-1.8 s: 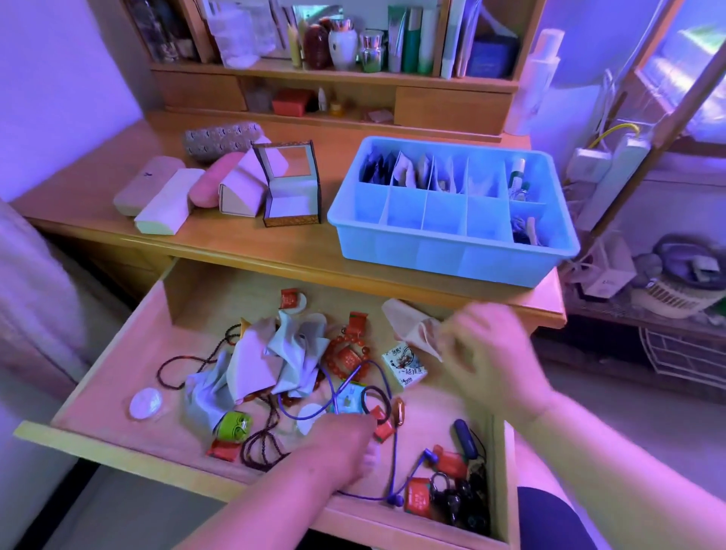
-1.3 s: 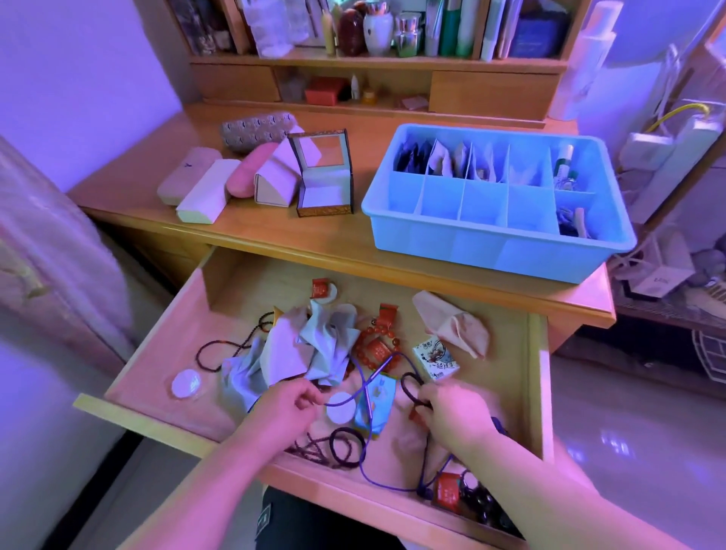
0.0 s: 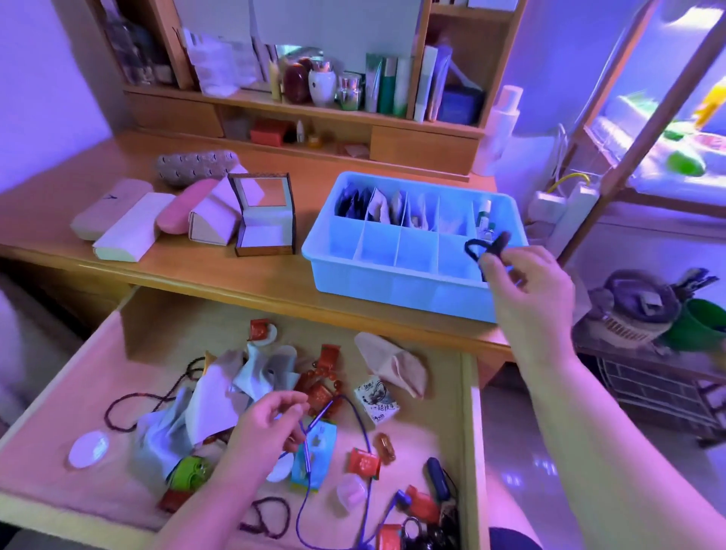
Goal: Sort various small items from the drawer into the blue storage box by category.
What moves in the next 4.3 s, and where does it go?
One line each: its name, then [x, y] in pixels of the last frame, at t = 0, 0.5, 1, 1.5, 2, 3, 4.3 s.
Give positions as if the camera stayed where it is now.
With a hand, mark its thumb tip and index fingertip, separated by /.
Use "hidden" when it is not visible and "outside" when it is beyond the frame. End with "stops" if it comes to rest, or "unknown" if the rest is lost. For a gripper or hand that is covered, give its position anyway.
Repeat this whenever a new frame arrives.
black hair ties: [485, 248] [488, 259] [491, 267] [492, 274] stops
blue neckband earphones: [320, 416] [317, 420] [312, 423] [314, 418] [317, 315] [333, 413] [307, 406]
left hand: [297, 408]/[305, 403] [275, 422]/[290, 419] [246, 420]/[261, 412] [267, 444]/[275, 445] [271, 280]/[284, 275] [283, 397]/[298, 380] [320, 422]/[319, 412]
right hand: [486, 254]/[485, 263] [486, 274]/[500, 287] [466, 267]/[482, 297] [347, 425]/[341, 422] [336, 416]/[332, 422] [355, 406]/[339, 427] [399, 404]/[387, 390]

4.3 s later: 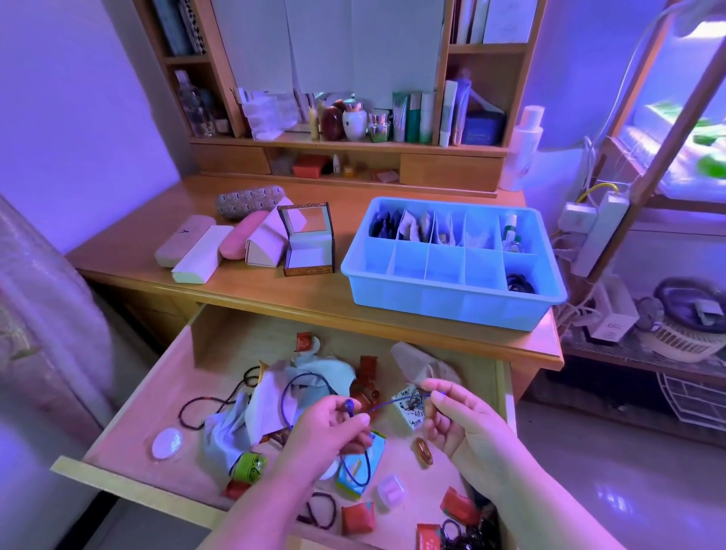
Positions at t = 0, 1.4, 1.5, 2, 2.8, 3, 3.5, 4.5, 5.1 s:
blue neckband earphones: [349, 406] [371, 356] [365, 349] [378, 333] [383, 341] [416, 335] [452, 313] [479, 270] [481, 279]
left hand: [361, 420]/[360, 412] [365, 372]/[369, 374] [360, 360]/[360, 364] [377, 297]/[375, 305] [337, 316]/[344, 318] [383, 355]/[387, 358] [469, 340]/[451, 286] [485, 271]/[474, 233] [477, 267]/[487, 252]
right hand: [431, 402]/[420, 390] [479, 290]/[478, 296] [501, 287]/[502, 291] [437, 353]/[432, 338] [399, 363]/[406, 371] [431, 307]/[410, 312] [458, 273]/[461, 282] [480, 252]/[500, 261] [481, 244]/[493, 254]

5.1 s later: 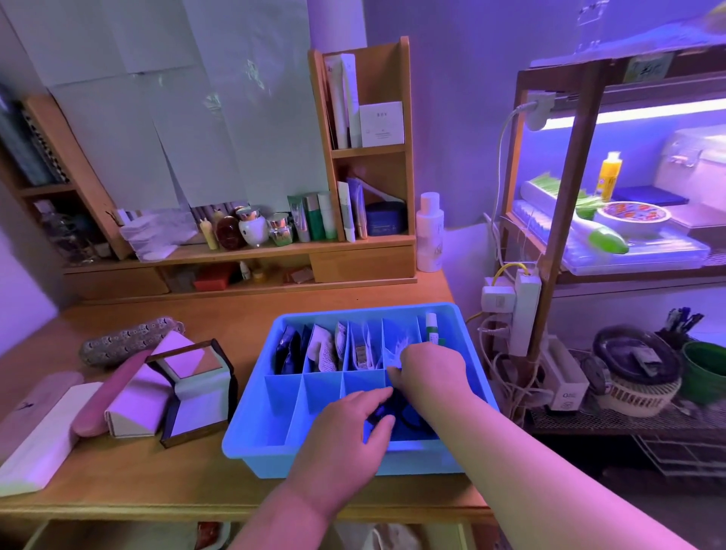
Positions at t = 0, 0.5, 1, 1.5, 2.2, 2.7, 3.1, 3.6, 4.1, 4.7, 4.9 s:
blue neckband earphones: [406, 415] [416, 404] [403, 404] [408, 410] stops
small translucent pink case: outside outside outside outside outside [452, 373] [403, 415] stops
left hand: [393, 413]/[402, 386] [437, 424]/[399, 440] [425, 424]/[408, 428] outside outside outside outside outside outside outside outside
right hand: [402, 359]/[416, 372] [421, 370]/[420, 381] [407, 396]/[426, 407] outside outside [445, 369]/[440, 359] [381, 416]/[390, 415] outside outside outside outside

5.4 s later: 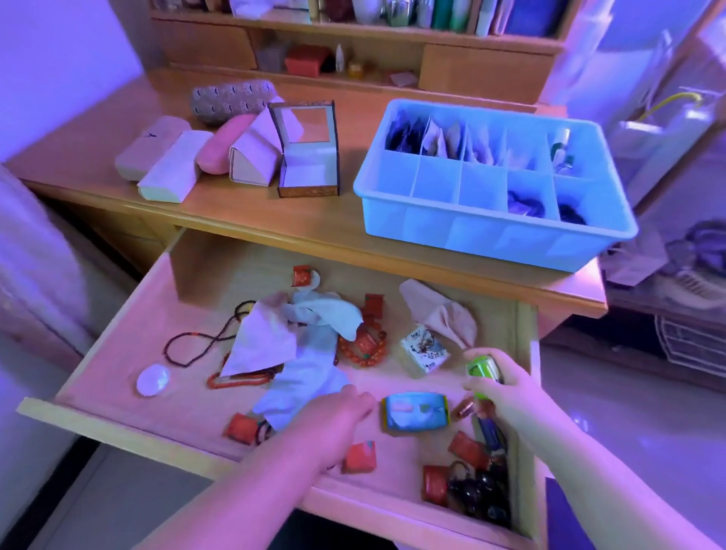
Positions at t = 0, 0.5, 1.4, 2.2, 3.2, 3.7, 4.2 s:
round green tin: [483, 372] [506, 374] [570, 165] hidden [533, 216] stops
dark blue oblong gadget: [490, 432] [490, 432] [546, 152] hidden hidden hidden hidden
pink cloth: [438, 312] [438, 312] [438, 312] [438, 312] [418, 307] [326, 326] [342, 346]
lavender cloth: [260, 339] [258, 339] [295, 348] [294, 343] [234, 300] [243, 367] [250, 346]
grey-blue cloth: [298, 391] [312, 400] [357, 378] [355, 378] [229, 333] hidden hidden
left hand: [345, 431]/[362, 420] [310, 361]/[297, 338] [332, 381]/[339, 367] [332, 360]/[333, 350] [194, 321]/[217, 299] [225, 374]/[232, 373] [231, 346]/[242, 324]
right hand: [468, 383]/[460, 361] [500, 383]/[493, 364] [539, 172]/[536, 140] [498, 213]/[508, 217] [435, 319]/[428, 319] [341, 323]/[338, 336] [347, 337]/[348, 345]

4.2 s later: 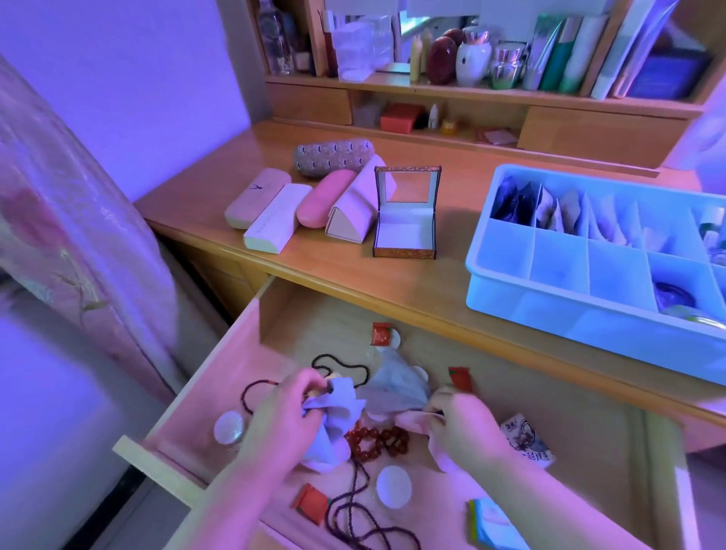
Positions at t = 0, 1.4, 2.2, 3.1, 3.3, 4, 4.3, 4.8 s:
pink cloth: [427, 426] [419, 241] stops
lavender cloth: [334, 417] [410, 278] [404, 279] stops
light blue cloth: [392, 386] hidden [426, 276] stops
orange-red large bead bracelet: [459, 431] [459, 431] [459, 431] [663, 330] [634, 270] [620, 298] stops
dark red bead bracelet: [378, 441] [378, 441] [394, 446] [405, 433] [405, 431] [537, 430] [615, 354] hidden
red small-bead necklace: [321, 441] [321, 441] [321, 441] [321, 441] [321, 441] [321, 441] [321, 441] [340, 437]
left hand: [312, 410]/[327, 390] [386, 276]/[378, 226] [388, 442]/[382, 422] [419, 441]/[413, 470] [418, 444]/[414, 465] [554, 433]/[575, 434] [480, 409]/[498, 388] [316, 423]/[327, 409]
right hand: [432, 417]/[433, 425] [501, 503]/[488, 471] [495, 484]/[477, 471] [631, 316]/[622, 296] [649, 271]/[646, 271] [504, 444]/[504, 393] [607, 337]/[595, 315] [598, 268]/[597, 263]

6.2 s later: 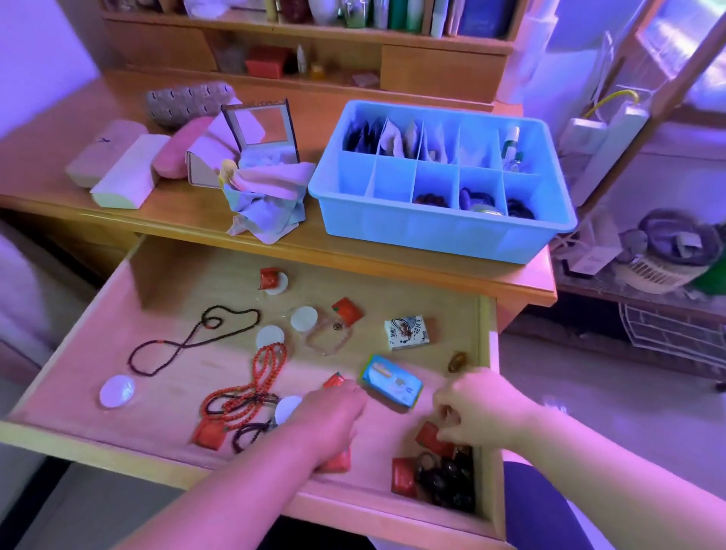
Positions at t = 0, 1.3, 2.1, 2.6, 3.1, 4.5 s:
pale pink bead bracelet: [328, 337] [319, 349] [427, 198] [427, 198] [427, 198] hidden
white round disc in clear wrap: [303, 319] [390, 275] [313, 341] [322, 351] [342, 339] [382, 194]
left hand: [355, 424]/[360, 408] [318, 329]/[328, 325] [300, 392]/[297, 372] [313, 350]/[309, 340] [337, 342]/[338, 344] [289, 406]/[286, 391]
right hand: [436, 428]/[441, 414] [398, 264]/[376, 260] [410, 331]/[400, 325] [378, 402]/[376, 380] [358, 349]/[345, 331] [382, 178]/[379, 183]

